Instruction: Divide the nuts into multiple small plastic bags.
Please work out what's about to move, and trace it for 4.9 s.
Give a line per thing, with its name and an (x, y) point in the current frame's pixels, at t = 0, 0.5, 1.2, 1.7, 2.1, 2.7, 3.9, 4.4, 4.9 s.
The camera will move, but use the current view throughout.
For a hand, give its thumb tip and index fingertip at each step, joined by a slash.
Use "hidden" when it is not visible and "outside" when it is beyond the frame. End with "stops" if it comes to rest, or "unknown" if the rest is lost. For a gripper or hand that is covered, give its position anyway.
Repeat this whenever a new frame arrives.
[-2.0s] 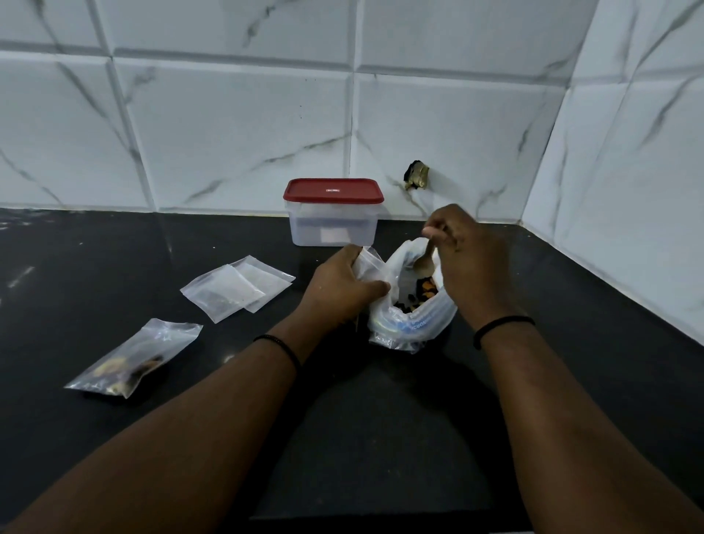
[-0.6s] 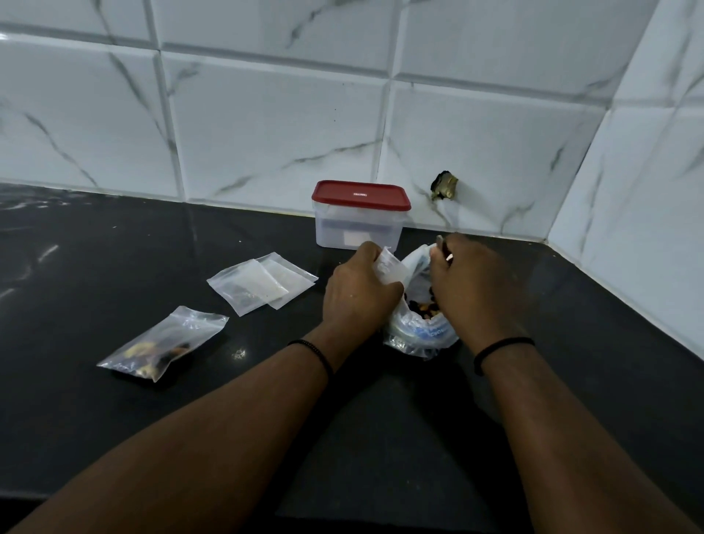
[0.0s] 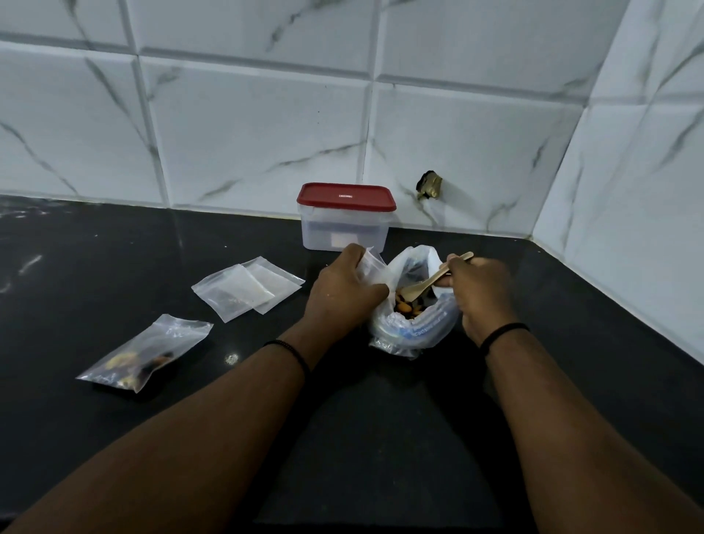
wooden spoon: (433, 279) (428, 283) (445, 269) (405, 236) (429, 231) (424, 275) (397, 237) (443, 279) hidden
small clear zip bag: (373, 272) (369, 272) (360, 268) (367, 274) (365, 271) (364, 271) (364, 273) (354, 260) (340, 263)
left hand: (384, 286)/(372, 262) (388, 287)/(374, 261) (384, 276)/(367, 254) (387, 286)/(376, 260) (388, 283)/(373, 258) (376, 287)/(368, 259) (385, 284)/(372, 259) (387, 254)/(359, 242) (306, 214)/(347, 253)
right hand: (447, 257)/(438, 270) (441, 267)/(435, 277) (473, 258)/(468, 258) (426, 219)/(413, 219) (460, 210)/(444, 214) (434, 256)/(426, 269) (411, 226)/(405, 222) (459, 258)/(460, 265) (354, 304)/(392, 302)

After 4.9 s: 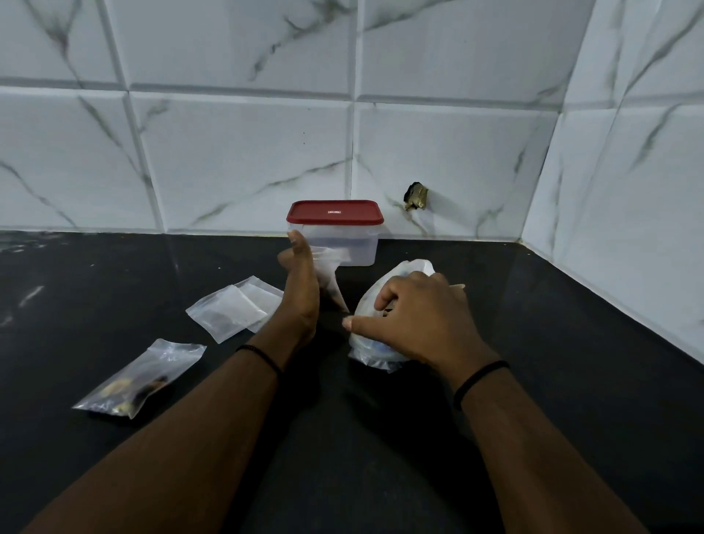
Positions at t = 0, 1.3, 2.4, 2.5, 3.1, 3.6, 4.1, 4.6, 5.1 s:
small clear zip bag: (329, 279) (373, 288) (206, 383) (197, 380) (150, 391) stops
small clear zip bag: (225, 314) (225, 314) (225, 314) (225, 314) (249, 297) (259, 275) (310, 275) (339, 276) (334, 261)
left hand: (293, 233)/(335, 268) (366, 263)/(369, 270) (181, 340)/(174, 362) (175, 347)/(164, 366) (221, 310)/(222, 307) (245, 289)/(234, 311) (299, 259)/(297, 266) (336, 274)/(347, 276) (320, 262)/(317, 264)
right hand: (343, 318)/(381, 314) (387, 266)/(391, 270) (221, 375)/(219, 392) (214, 379)/(217, 397) (247, 298)/(269, 304) (291, 271)/(297, 278) (328, 288)/(334, 292) (339, 261)/(341, 263) (367, 259)/(364, 276)

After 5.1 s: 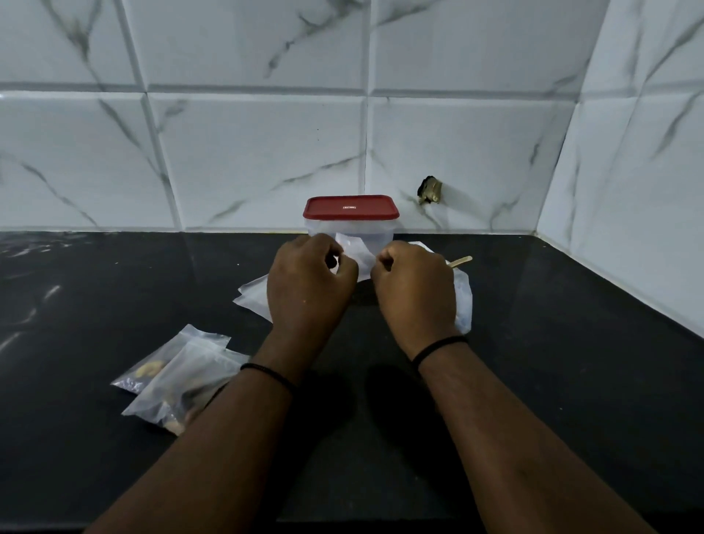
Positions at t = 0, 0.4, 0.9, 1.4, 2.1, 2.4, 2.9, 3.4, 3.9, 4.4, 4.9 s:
wooden spoon: (454, 263) (454, 263) (454, 263) (454, 263) (440, 260) (446, 255) (446, 274) (454, 258) (409, 242) (441, 250) (449, 266)
small clear zip bag: (354, 255) (363, 265) (352, 272) (351, 270) (402, 295) (403, 297) (402, 297) (380, 277) (374, 277) (378, 278) (401, 296)
left hand: (342, 256)/(339, 258) (390, 298)/(360, 223) (376, 285)/(358, 249) (379, 281)/(352, 274) (430, 318)/(413, 281) (429, 323)/(412, 281) (426, 322)/(407, 273) (409, 294)/(385, 282) (407, 290)/(383, 281) (409, 292)/(386, 275) (426, 321)/(408, 276)
right hand: (388, 253)/(385, 269) (378, 257)/(373, 259) (349, 263)/(347, 265) (368, 238)/(355, 256) (440, 251)/(457, 266) (453, 237)/(461, 237) (449, 260)/(451, 273) (488, 241)/(483, 248) (423, 218)/(425, 224) (473, 239)/(468, 243) (456, 245)/(464, 250)

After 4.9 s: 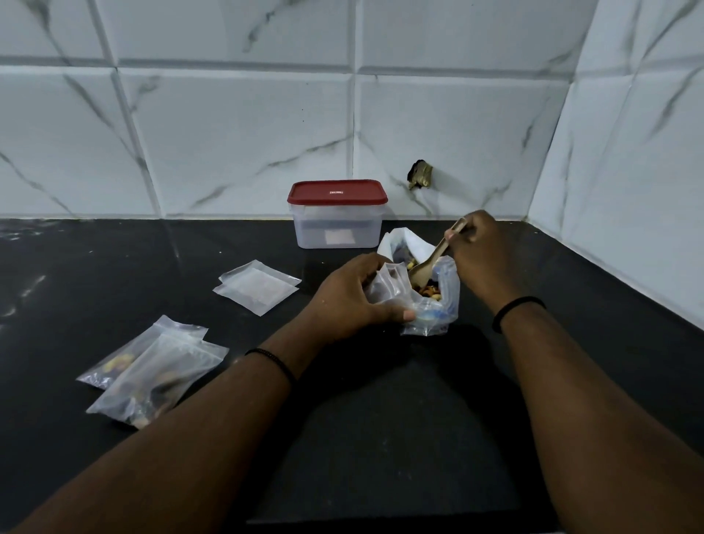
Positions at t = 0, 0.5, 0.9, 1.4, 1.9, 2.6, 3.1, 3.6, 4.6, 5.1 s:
wooden spoon: (438, 252) (441, 264) (440, 247) (386, 232) (437, 243) (436, 265) (446, 254) (412, 238) (419, 240) (419, 254)
small clear zip bag: (388, 284) (387, 283) (374, 271) (363, 265) (386, 281) (385, 286) (377, 279) (372, 274) (385, 288) (386, 287)
left hand: (413, 310)/(395, 263) (412, 309)/(394, 266) (404, 291)/(380, 266) (396, 281)/(374, 262) (410, 305)/(390, 263) (408, 309)/(387, 265) (403, 300)/(386, 266) (399, 292)/(383, 270) (410, 309)/(400, 280) (412, 309)/(394, 283)
right hand: (446, 230)/(453, 235) (460, 242)/(453, 256) (470, 228)/(471, 234) (390, 223)/(389, 214) (452, 224)/(452, 224) (451, 246)/(449, 251) (473, 229)/(471, 237) (439, 208)/(438, 214) (414, 236)/(414, 233) (419, 246)/(420, 246)

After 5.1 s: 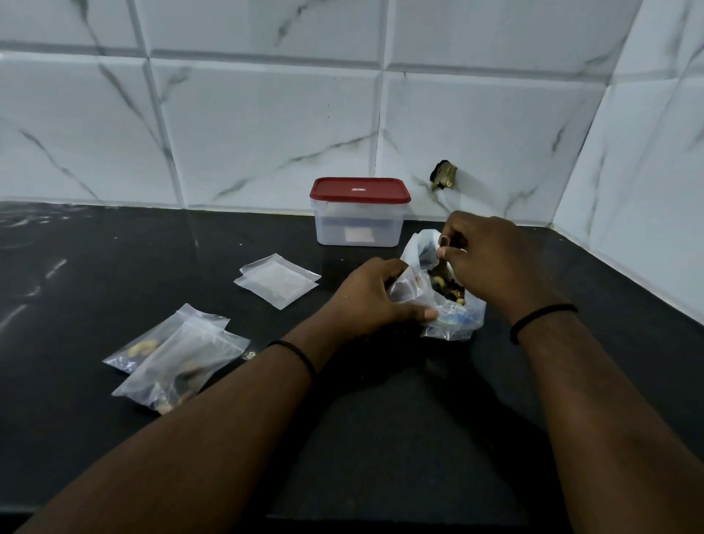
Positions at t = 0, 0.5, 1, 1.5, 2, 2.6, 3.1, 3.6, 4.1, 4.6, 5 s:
wooden spoon: (444, 255) (454, 256) (458, 269) (472, 251) (424, 227) (457, 256) (453, 275) (471, 261) (450, 236) (433, 250) (482, 240)
small clear zip bag: (409, 287) (409, 288) (406, 287) (399, 277) (386, 270) (415, 292) (412, 292) (410, 287) (391, 277) (386, 276) (400, 277)
left hand: (436, 311)/(418, 283) (434, 309)/(419, 278) (429, 309)/(413, 271) (425, 298)/(413, 270) (414, 284)/(404, 264) (437, 318)/(426, 278) (435, 317)/(421, 275) (434, 313)/(416, 270) (420, 291)/(408, 268) (417, 287)/(406, 264) (428, 295)/(412, 263)
right hand: (444, 247)/(445, 247) (462, 238)/(461, 237) (465, 250)/(460, 254) (503, 236)/(499, 240) (443, 206)/(436, 198) (464, 226)/(456, 227) (464, 265)/(460, 267) (495, 240)/(484, 249) (487, 213)/(478, 217) (468, 236)/(458, 237) (522, 215)/(510, 218)

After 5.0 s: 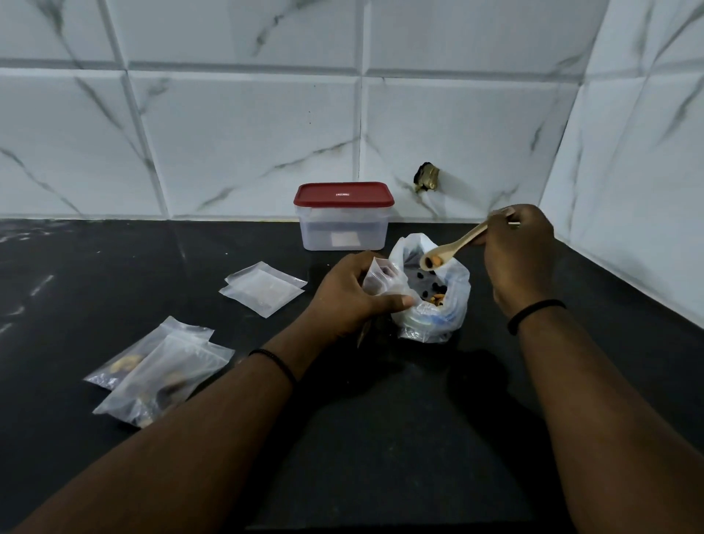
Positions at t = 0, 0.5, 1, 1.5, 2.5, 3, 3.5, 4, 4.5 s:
wooden spoon: (463, 240) (442, 277) (464, 262) (426, 239) (414, 248) (451, 252) (445, 279) (473, 240) (473, 240)
small clear zip bag: (383, 281) (389, 288) (387, 287) (377, 281) (373, 280) (372, 278) (347, 265) (336, 274) (380, 274)
left hand: (410, 297)/(395, 266) (414, 307)/(398, 272) (412, 305)/(399, 272) (405, 297)/(396, 275) (400, 290)/(392, 272) (399, 288)/(387, 266) (380, 255)/(346, 244) (301, 215)/(328, 254) (360, 234)/(368, 250)
right hand: (499, 214)/(488, 218) (452, 257)/(448, 268) (488, 239)/(481, 256) (455, 211)/(444, 216) (444, 221)/(436, 227) (488, 237)/(475, 244) (456, 235)/(477, 240) (411, 292)/(409, 274) (394, 245)/(394, 252)

